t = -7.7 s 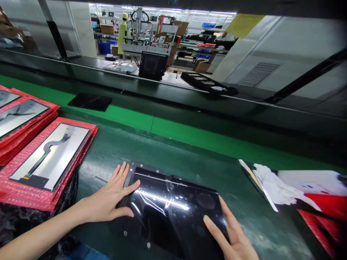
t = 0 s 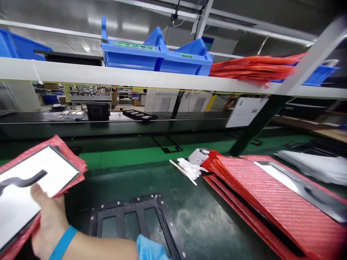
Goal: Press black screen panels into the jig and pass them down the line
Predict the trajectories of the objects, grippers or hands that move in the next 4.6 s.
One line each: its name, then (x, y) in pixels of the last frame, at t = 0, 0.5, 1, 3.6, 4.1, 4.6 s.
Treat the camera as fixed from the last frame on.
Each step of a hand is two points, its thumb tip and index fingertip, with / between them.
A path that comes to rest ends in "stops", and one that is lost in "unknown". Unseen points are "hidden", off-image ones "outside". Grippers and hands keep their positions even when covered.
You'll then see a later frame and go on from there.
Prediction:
stack of screen panels with flex cables: hidden (35, 198) (39, 212) (57, 202) (51, 205) (45, 208)
bunch of red bubble wrap sleeves: hidden (41, 142) (17, 179) outside outside hidden
red bubble wrap sleeve: hidden hidden hidden (83, 185) (79, 189) (80, 194)

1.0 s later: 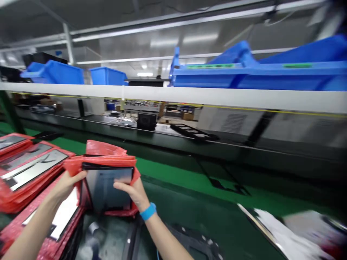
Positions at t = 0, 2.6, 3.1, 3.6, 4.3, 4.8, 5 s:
bunch of red bubble wrap sleeves: (100, 159) outside outside outside hidden hidden hidden
red bubble wrap sleeve: hidden (133, 182) (130, 184) (130, 189) (133, 188) (128, 172) (128, 171)
right hand: (113, 183)/(118, 171) (115, 185)/(118, 177) (114, 185)/(116, 179) (117, 183)/(121, 172) stops

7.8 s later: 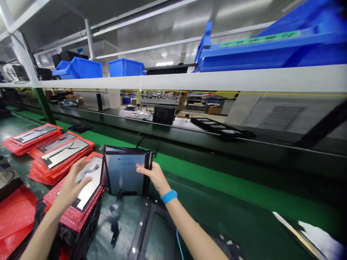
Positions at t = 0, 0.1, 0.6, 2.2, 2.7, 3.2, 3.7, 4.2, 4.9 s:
stack of screen panels with flex cables: (126, 171) (126, 171) (201, 175) (337, 249) (331, 246) (309, 236) (295, 226) (295, 224) (296, 223)
black frame jig: (179, 237) (179, 237) (179, 237) outside outside stops
right hand: (135, 169)/(137, 164) (137, 165)/(138, 164) (215, 170)/(219, 169) outside outside outside outside outside outside

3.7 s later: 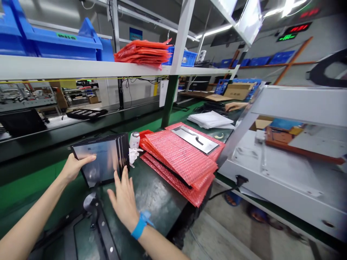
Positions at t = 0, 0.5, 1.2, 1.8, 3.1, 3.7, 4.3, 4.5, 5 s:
right hand: (113, 185)/(117, 167) (120, 159)/(118, 160) (121, 159)/(120, 161) (123, 156)/(122, 158) (127, 154)/(125, 153) (131, 161)/(132, 163) (129, 153)/(128, 155) (132, 156)/(131, 158) (130, 154)/(127, 154)

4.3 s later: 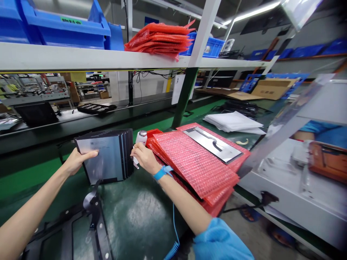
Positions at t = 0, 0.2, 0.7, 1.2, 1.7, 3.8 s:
stack of screen panels with flex cables: (105, 156) (105, 157) (104, 156) (104, 157) (103, 156) (115, 162)
left hand: (98, 154)/(97, 149) (97, 154)/(97, 150) (95, 155)/(95, 150) (95, 155)/(95, 150) (96, 155)/(95, 150) (110, 161)/(111, 156)
right hand: (133, 153)/(132, 155) (136, 157)/(136, 159) (134, 155)/(131, 155) (133, 153)/(130, 153) (138, 158)/(137, 159) (197, 216)/(197, 216)

